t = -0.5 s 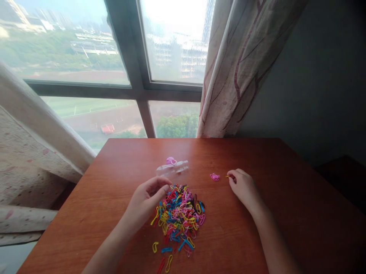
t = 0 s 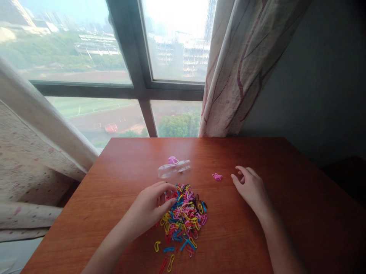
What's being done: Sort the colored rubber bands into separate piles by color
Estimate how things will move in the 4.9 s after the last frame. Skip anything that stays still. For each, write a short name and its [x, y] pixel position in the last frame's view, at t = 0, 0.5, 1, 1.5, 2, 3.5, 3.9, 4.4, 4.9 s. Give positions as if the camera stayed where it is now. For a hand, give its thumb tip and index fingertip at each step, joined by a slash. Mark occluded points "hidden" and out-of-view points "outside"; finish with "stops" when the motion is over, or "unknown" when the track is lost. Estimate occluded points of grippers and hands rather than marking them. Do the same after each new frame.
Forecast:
left hand: [174, 200]/[177, 195] [175, 208]/[177, 213] [177, 199]/[177, 201] [179, 200]/[177, 203] [178, 198]/[177, 202] [188, 201]/[185, 209] [187, 201]/[184, 209] [189, 200]/[189, 205] [190, 203]/[193, 205]
right hand: [234, 175]/[233, 169] [219, 182]/[214, 176] [217, 184]/[211, 179] [227, 180]/[222, 177] [221, 183]/[215, 178] [225, 175]/[222, 178] [223, 176]/[219, 177] [207, 190]/[203, 192] [193, 205]/[192, 208]

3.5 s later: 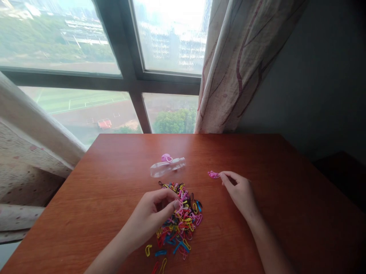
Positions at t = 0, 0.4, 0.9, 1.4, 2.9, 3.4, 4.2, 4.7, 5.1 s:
pink rubber band: hidden hidden [182, 200] [187, 204] [216, 177] hidden hidden hidden hidden
left hand: [182, 203]/[179, 210] [181, 203]/[178, 210] [183, 201]/[183, 206] [184, 204]/[188, 206] [166, 201]/[171, 195] [164, 198]/[173, 197] [168, 201]/[176, 200] [170, 200]/[172, 203] [167, 204]/[172, 205]
right hand: [222, 174]/[218, 176] [220, 174]/[215, 175] [202, 190]/[198, 191] [188, 206]/[186, 209] [225, 176]/[223, 179] stops

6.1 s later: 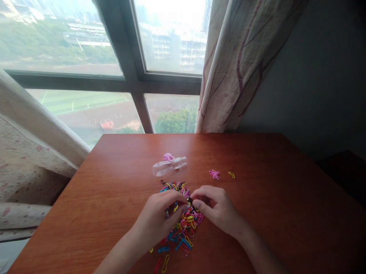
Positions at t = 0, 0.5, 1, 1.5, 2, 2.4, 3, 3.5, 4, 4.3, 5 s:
blue rubber band: [189, 200] [213, 181] [253, 174] stops
yellow rubber band: hidden hidden hidden hidden hidden hidden [197, 191] [234, 175] stops
left hand: [183, 206]/[187, 208] [182, 202]/[186, 204] [171, 196]/[173, 198] [168, 197]/[173, 199] [174, 202]/[175, 204] [177, 201]/[180, 203] [181, 203]/[187, 201] [174, 198]/[180, 199] [172, 199]/[178, 199] [173, 204]/[183, 203] [179, 204]/[183, 206]
right hand: [192, 202]/[190, 202] [217, 181]/[215, 182] [255, 173]/[253, 175] [256, 172]/[253, 172] [222, 177]/[219, 178] [202, 193]/[198, 195] [204, 191]/[201, 194] [238, 175]/[236, 176] [238, 175]/[236, 175] [229, 177]/[226, 177] [209, 190]/[206, 188]

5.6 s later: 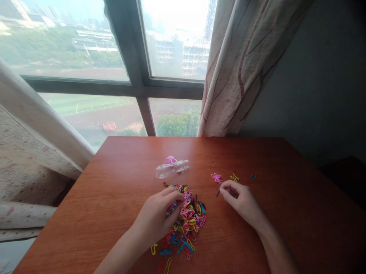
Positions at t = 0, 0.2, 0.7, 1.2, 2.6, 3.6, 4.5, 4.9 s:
black rubber band: [218, 193] [225, 196] [222, 197] hidden hidden [222, 198] stops
red rubber band: hidden hidden hidden hidden [198, 201] [225, 185] [241, 195] [241, 195]
left hand: [180, 204]/[185, 205] [173, 198]/[178, 199] [173, 200]/[176, 201] [184, 212]/[185, 213] [181, 206]/[184, 211] [177, 205]/[181, 206] [170, 198]/[175, 196] [171, 198]/[176, 196]
right hand: [221, 190]/[221, 196] [228, 191]/[229, 197] [225, 191]/[225, 197] [205, 202]/[203, 209] [203, 201]/[201, 206] [230, 187]/[229, 189] [240, 195]/[238, 194] [203, 192]/[199, 193]

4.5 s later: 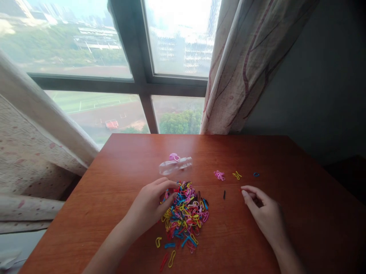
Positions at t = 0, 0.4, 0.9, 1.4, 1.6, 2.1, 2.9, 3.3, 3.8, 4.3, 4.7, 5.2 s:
pink rubber band: hidden hidden hidden hidden hidden [187, 198] [193, 199] [224, 175] [221, 176] hidden hidden hidden
left hand: [173, 194]/[177, 192] [174, 194]/[179, 192] [178, 198]/[182, 198] [179, 200]/[188, 197] [182, 203]/[191, 199] [183, 201]/[187, 203] [192, 201]/[192, 203] [178, 192]/[179, 193] [177, 194]/[179, 194] [180, 207]/[181, 208] [175, 210]/[182, 210] [178, 201]/[185, 201]
right hand: [242, 192]/[240, 191] [205, 188]/[201, 190] [203, 195]/[199, 196] [203, 196]/[199, 198] [203, 197]/[199, 199] [203, 196]/[198, 199] [194, 203]/[190, 207] [228, 177]/[225, 178] [226, 176]/[224, 178] [222, 181]/[218, 180] [217, 184]/[214, 186] [211, 188]/[207, 189]

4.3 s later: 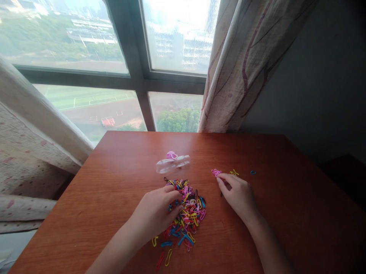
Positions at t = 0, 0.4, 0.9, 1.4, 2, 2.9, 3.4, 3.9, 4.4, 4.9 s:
yellow rubber band: hidden hidden hidden [190, 201] [235, 173] [236, 174] [236, 174] hidden hidden hidden
yellow rubber band: hidden hidden hidden hidden hidden hidden [191, 204] [236, 173] [235, 174] hidden
left hand: [178, 206]/[178, 207] [172, 209]/[180, 209] [176, 199]/[183, 199] [184, 202]/[187, 201] [174, 196]/[178, 195] [179, 202]/[182, 206] [186, 204]/[189, 205] [183, 202]/[188, 201] [181, 201]/[187, 200] [179, 213]/[185, 212]
right hand: [220, 179]/[216, 178] [215, 183]/[212, 185] [209, 186]/[205, 188] [195, 198]/[193, 200] [238, 171]/[236, 172] [222, 179]/[218, 178] [192, 205]/[189, 207] [241, 174]/[239, 176] [238, 175]/[237, 175] [227, 178]/[225, 179]

